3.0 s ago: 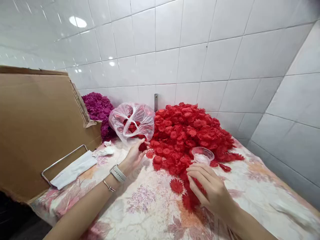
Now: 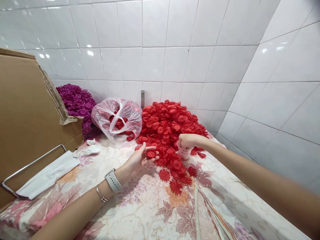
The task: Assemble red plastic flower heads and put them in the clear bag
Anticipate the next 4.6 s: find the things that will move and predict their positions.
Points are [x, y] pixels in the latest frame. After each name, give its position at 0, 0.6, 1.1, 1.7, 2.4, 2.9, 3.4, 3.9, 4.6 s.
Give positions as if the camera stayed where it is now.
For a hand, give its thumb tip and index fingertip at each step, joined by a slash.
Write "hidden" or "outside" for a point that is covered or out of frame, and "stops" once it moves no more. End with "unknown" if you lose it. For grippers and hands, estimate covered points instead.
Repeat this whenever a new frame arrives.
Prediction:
stack of red plastic flower pieces: [151, 154] [155, 155] [157, 161] [170, 162] [173, 170] [179, 167] [180, 159] [183, 165] [179, 165]
left hand: [147, 145]/[155, 147] [155, 152]/[160, 150] [159, 158]/[164, 157] [168, 158]/[174, 156] [172, 166]/[176, 168] [173, 163]/[176, 161] [162, 153]/[164, 155] [163, 154]/[164, 156] [169, 163]/[171, 161]
right hand: [172, 141]/[172, 141] [162, 154]/[154, 155] [168, 158]/[159, 161] [181, 159]/[168, 158] [179, 171]/[168, 169] [175, 167]/[171, 163] [179, 158]/[176, 155] [181, 160]/[178, 161] [175, 164]/[171, 161]

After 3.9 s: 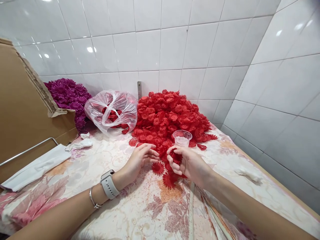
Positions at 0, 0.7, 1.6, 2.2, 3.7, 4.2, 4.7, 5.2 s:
stack of red plastic flower pieces: [176, 157] [172, 157] [168, 162] [170, 163] [166, 159] [170, 156] [174, 153] [171, 159]
left hand: [154, 145]/[156, 147] [160, 154]/[163, 153] [164, 161]/[166, 160] [166, 164]/[166, 162] [162, 161]/[160, 171] [158, 169]/[158, 170] [148, 153]/[153, 151] [158, 155]/[162, 152]
right hand: [173, 151]/[170, 152] [167, 156]/[163, 152] [164, 160]/[163, 166] [167, 160]/[167, 168] [170, 163]/[162, 166] [170, 164]/[167, 168] [173, 152]/[169, 156] [166, 158]/[170, 166]

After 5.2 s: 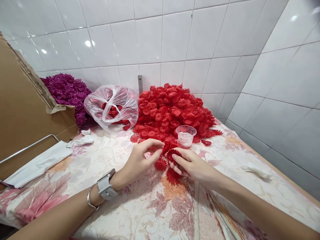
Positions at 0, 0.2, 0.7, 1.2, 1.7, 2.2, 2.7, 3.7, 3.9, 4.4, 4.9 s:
stack of red plastic flower pieces: [174, 155] [174, 157] [178, 158] [169, 157] [170, 157] [172, 156] [171, 156] [176, 158] [178, 162] [179, 148] [174, 155]
left hand: [160, 151]/[165, 148] [168, 159]/[168, 155] [171, 160]/[171, 160] [163, 160]/[162, 167] [150, 156]/[151, 161] [166, 158]/[167, 156] [165, 157]/[166, 157] [171, 163]/[172, 158] [173, 165]/[170, 164] [158, 148]/[154, 150] [167, 159]/[169, 157]
right hand: [169, 154]/[173, 163] [169, 155]/[173, 166] [168, 158]/[179, 170] [170, 160]/[164, 160] [179, 160]/[174, 149] [172, 157]/[172, 166] [168, 157]/[171, 165] [172, 157]/[178, 171] [172, 163]/[179, 170] [174, 146]/[172, 152] [171, 154]/[171, 162]

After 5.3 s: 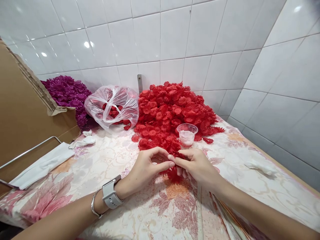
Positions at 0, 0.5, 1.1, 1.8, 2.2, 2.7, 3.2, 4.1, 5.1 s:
stack of red plastic flower pieces: [178, 157] [177, 155] [174, 158] [173, 154] [175, 154] [178, 156] [183, 146] [178, 156] [174, 156]
left hand: [174, 163]/[172, 160] [170, 157]/[167, 159] [165, 161]/[164, 165] [168, 156]/[169, 153] [168, 157]/[169, 156] [174, 163]/[173, 162] [157, 145]/[155, 144] [173, 162]/[173, 160] [167, 155]/[162, 154]
right hand: [168, 157]/[177, 171] [168, 152]/[179, 168] [169, 160]/[181, 172] [170, 152]/[170, 159] [171, 155]/[174, 162] [167, 155]/[183, 168] [176, 140]/[181, 152] [169, 157]/[178, 168] [167, 151]/[170, 155]

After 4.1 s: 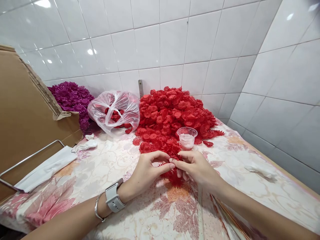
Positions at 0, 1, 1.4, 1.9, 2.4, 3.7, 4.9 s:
stack of red plastic flower pieces: [179, 159] [175, 159] [181, 151] [181, 151] [173, 164] [179, 159] [178, 163]
left hand: [174, 165]/[174, 163] [168, 158]/[163, 157] [162, 152]/[158, 147] [165, 150]/[166, 158] [169, 156]/[161, 165] [172, 161]/[171, 160] [154, 158]/[153, 163]
right hand: [169, 160]/[179, 171] [168, 154]/[170, 158] [175, 146]/[178, 152] [174, 147]/[178, 153] [168, 166]/[161, 169] [169, 156]/[175, 164] [176, 164]/[172, 167]

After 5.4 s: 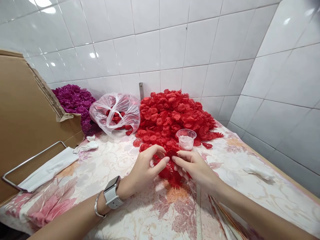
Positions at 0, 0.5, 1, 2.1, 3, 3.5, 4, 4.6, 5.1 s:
stack of red plastic flower pieces: [177, 159] [177, 159] [177, 160] [167, 224] outside [168, 158] [174, 158] [180, 158] [182, 151]
left hand: [167, 157]/[167, 157] [169, 160]/[171, 160] [171, 162]/[171, 163] [153, 148]/[155, 144] [155, 152]/[157, 150] [161, 140]/[165, 137] [170, 156]/[170, 155] [174, 160]/[175, 159] [155, 143]/[152, 143]
right hand: [171, 157]/[178, 167] [169, 158]/[172, 168] [168, 157]/[178, 171] [159, 218]/[188, 234] outside/[149, 239] [164, 160]/[166, 170] [169, 157]/[168, 161] [171, 155]/[177, 163] [175, 149]/[175, 154]

